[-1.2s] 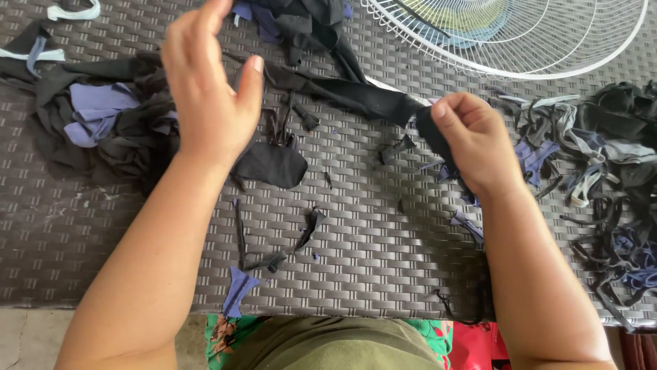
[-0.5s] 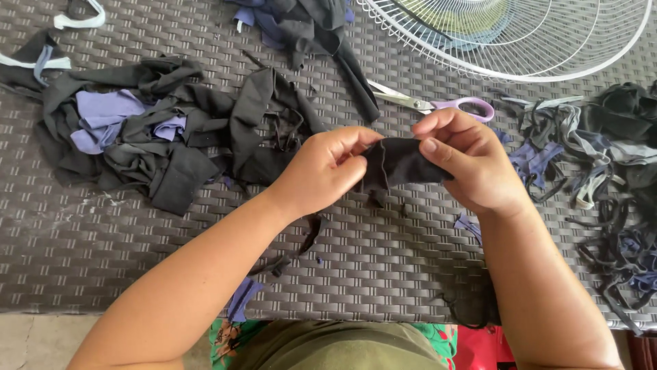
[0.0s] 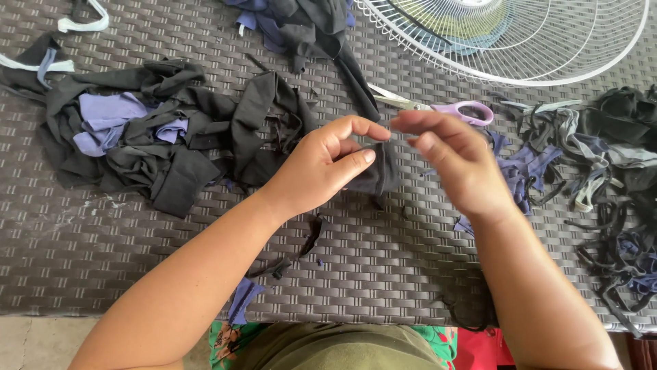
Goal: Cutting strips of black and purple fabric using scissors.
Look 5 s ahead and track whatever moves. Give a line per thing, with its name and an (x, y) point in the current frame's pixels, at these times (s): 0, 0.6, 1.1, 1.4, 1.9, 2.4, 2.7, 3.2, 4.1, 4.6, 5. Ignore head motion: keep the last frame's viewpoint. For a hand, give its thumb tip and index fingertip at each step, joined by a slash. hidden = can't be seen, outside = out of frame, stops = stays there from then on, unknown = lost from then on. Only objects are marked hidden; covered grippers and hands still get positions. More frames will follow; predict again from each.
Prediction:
purple-handled scissors: (431, 109) (431, 109) (431, 113) (423, 120) (392, 116) (444, 106) (487, 93) (550, 83) (448, 103) (620, 95) (445, 106)
long black fabric strip: (375, 168) (399, 143) (330, 144) (306, 131) (315, 130) (368, 143) (386, 134) (390, 118) (317, 149) (406, 93) (365, 162)
bunch of black and purple fabric: (133, 132) (133, 132) (133, 132) (133, 132) (133, 132) (133, 132) (133, 132) (133, 132) (93, 141) (148, 128) (229, 134)
left hand: (373, 157)/(385, 143) (381, 152)/(391, 171) (333, 122)/(330, 110) (313, 106)/(307, 81) (298, 91)/(318, 81) (370, 151)/(368, 143) (355, 160)/(349, 126) (290, 101)/(290, 87) (389, 192)/(386, 173) (313, 123)/(318, 112) (350, 163)/(356, 139)
right hand: (420, 141)/(416, 132) (415, 140)/(409, 126) (459, 126)/(455, 110) (445, 147)/(460, 132) (387, 158)/(386, 143) (398, 162)/(401, 127) (428, 138)/(435, 121) (477, 127)/(488, 114) (411, 161)/(411, 133) (534, 97)/(546, 90) (394, 168)/(400, 138)

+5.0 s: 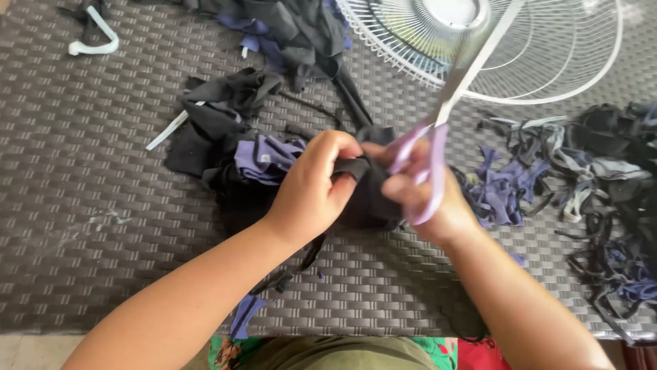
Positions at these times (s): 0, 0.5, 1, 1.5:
purple-handled scissors: (439, 121) (626, 104) (598, 107) (559, 90)
long black fabric strip: (364, 175) (397, 97) (407, 112) (361, 121)
bunch of black and purple fabric: (238, 149) (245, 159) (199, 134) (199, 134)
left hand: (351, 176)/(356, 153) (241, 106)/(251, 91) (306, 128)/(304, 124) (288, 104)/(296, 102)
right hand: (392, 180)/(397, 151) (527, 111)/(536, 102) (514, 117)/(526, 103) (485, 116)/(504, 107)

